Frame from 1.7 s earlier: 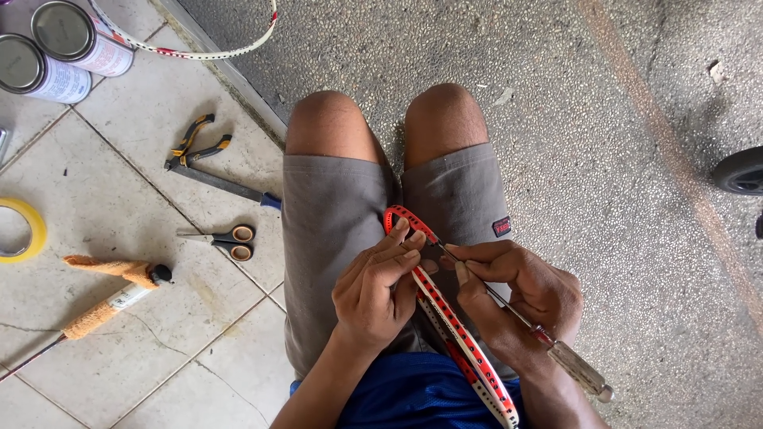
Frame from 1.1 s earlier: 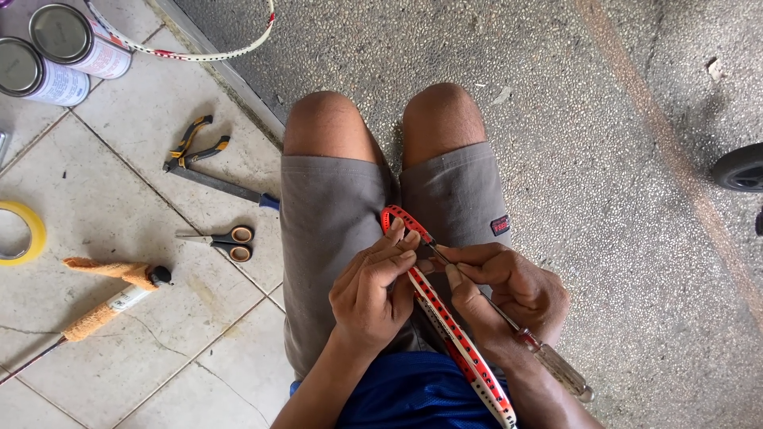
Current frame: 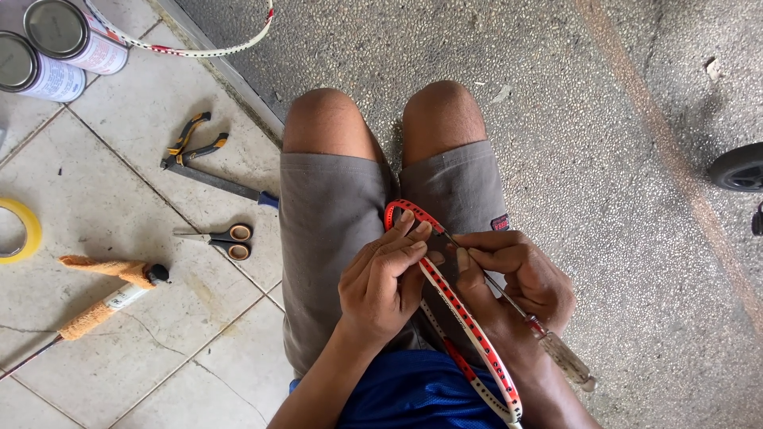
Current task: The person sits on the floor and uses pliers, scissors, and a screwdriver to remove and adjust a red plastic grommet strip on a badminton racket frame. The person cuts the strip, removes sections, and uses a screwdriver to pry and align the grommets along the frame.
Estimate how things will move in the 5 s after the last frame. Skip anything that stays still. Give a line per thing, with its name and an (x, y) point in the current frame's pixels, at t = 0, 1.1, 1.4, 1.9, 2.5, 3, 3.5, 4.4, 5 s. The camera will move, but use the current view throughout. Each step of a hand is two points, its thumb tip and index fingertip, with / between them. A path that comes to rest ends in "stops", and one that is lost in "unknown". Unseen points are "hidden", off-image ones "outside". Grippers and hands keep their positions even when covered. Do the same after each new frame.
screwdriver with clear handle: (526, 317) (532, 314) (524, 312) (521, 311) (518, 315) (512, 310) (508, 312) (509, 306) (528, 308)
left hand: (433, 252)/(423, 250) (433, 257)/(420, 253) (429, 259)/(418, 252) (424, 254)/(416, 254) (429, 257)/(417, 255) (424, 258)/(413, 256) stops
right hand: (459, 252)/(469, 268) (465, 257)/(477, 276) (456, 253)/(463, 268) (453, 266)/(460, 269) (452, 256)/(456, 268) (448, 252)/(441, 251) (445, 255)/(438, 255) (446, 252)/(439, 248) (457, 258)/(450, 255)

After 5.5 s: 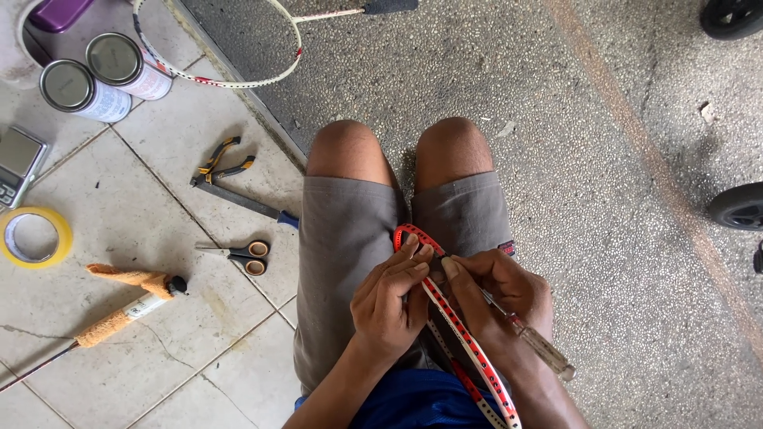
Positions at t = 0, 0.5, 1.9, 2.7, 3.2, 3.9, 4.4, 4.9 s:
screwdriver with clear handle: (511, 318) (532, 313) (528, 299) (562, 311) (531, 294) (532, 301) (506, 304) (518, 320)
right hand: (449, 264)/(446, 273) (465, 275)/(461, 280) (463, 272)/(469, 276) (493, 281)/(502, 290) (464, 271)/(467, 274) (454, 267)/(460, 260) (444, 254)/(445, 254) (479, 308)/(477, 284)

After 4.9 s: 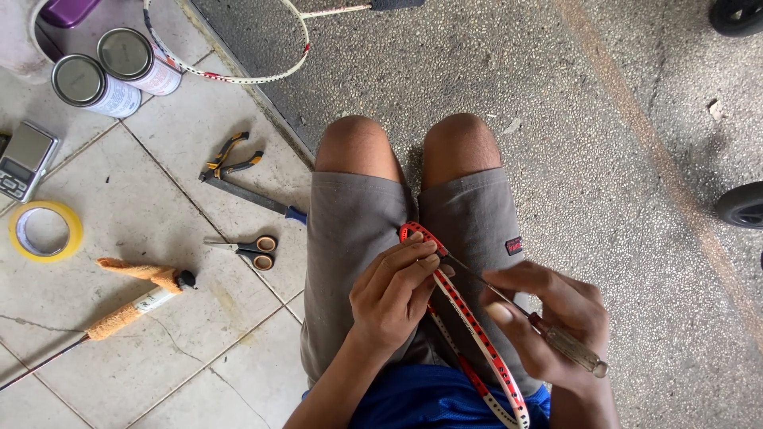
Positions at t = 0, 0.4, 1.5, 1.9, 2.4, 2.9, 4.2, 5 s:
red and white broken badminton racket frame: (473, 325) (490, 330) (418, 346) (433, 391) (475, 426) (483, 409) (490, 421) (487, 426)
screwdriver with clear handle: (528, 316) (549, 342) (516, 370) (516, 387) (542, 382) (535, 385) (537, 397) (536, 401)
left hand: (442, 269)/(437, 262) (428, 262)/(445, 231) (369, 255)/(347, 305) (410, 326)/(368, 361) (462, 320)/(423, 358) (476, 312)/(438, 350) (492, 341)/(449, 372) (495, 346)/(446, 379)
right hand: (489, 304)/(487, 280) (604, 405)/(497, 340) (465, 367)/(465, 367) (483, 398)/(474, 380) (548, 390)/(526, 371) (535, 375)/(520, 366) (533, 395)/(519, 374) (544, 411)/(518, 374)

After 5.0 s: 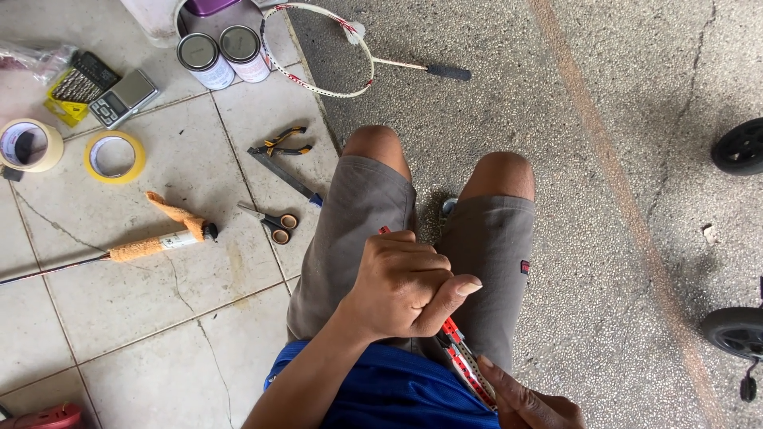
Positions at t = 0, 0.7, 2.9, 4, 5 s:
left hand: (473, 272)/(429, 304) (476, 277)/(421, 304) (481, 288)/(430, 311) (488, 294)/(431, 312) (463, 268)/(424, 298)
right hand: (498, 406)/(482, 365) (522, 407)/(495, 364) (496, 404)/(501, 387) (515, 406)/(478, 378) (502, 397)/(490, 362)

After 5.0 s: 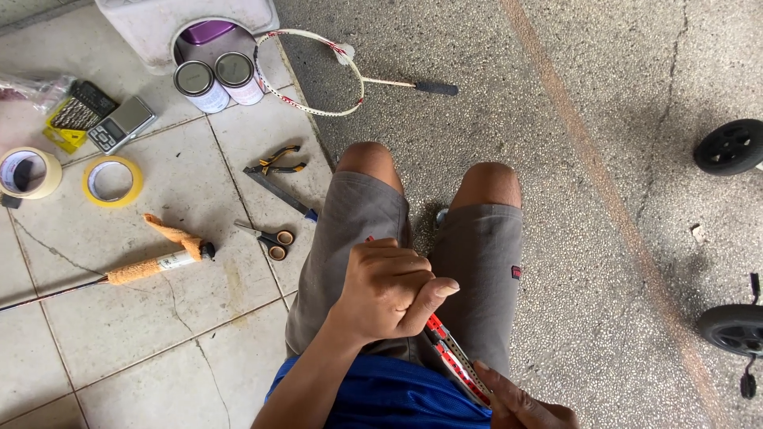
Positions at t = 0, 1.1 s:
left hand: (448, 273)/(414, 304) (474, 299)/(424, 320)

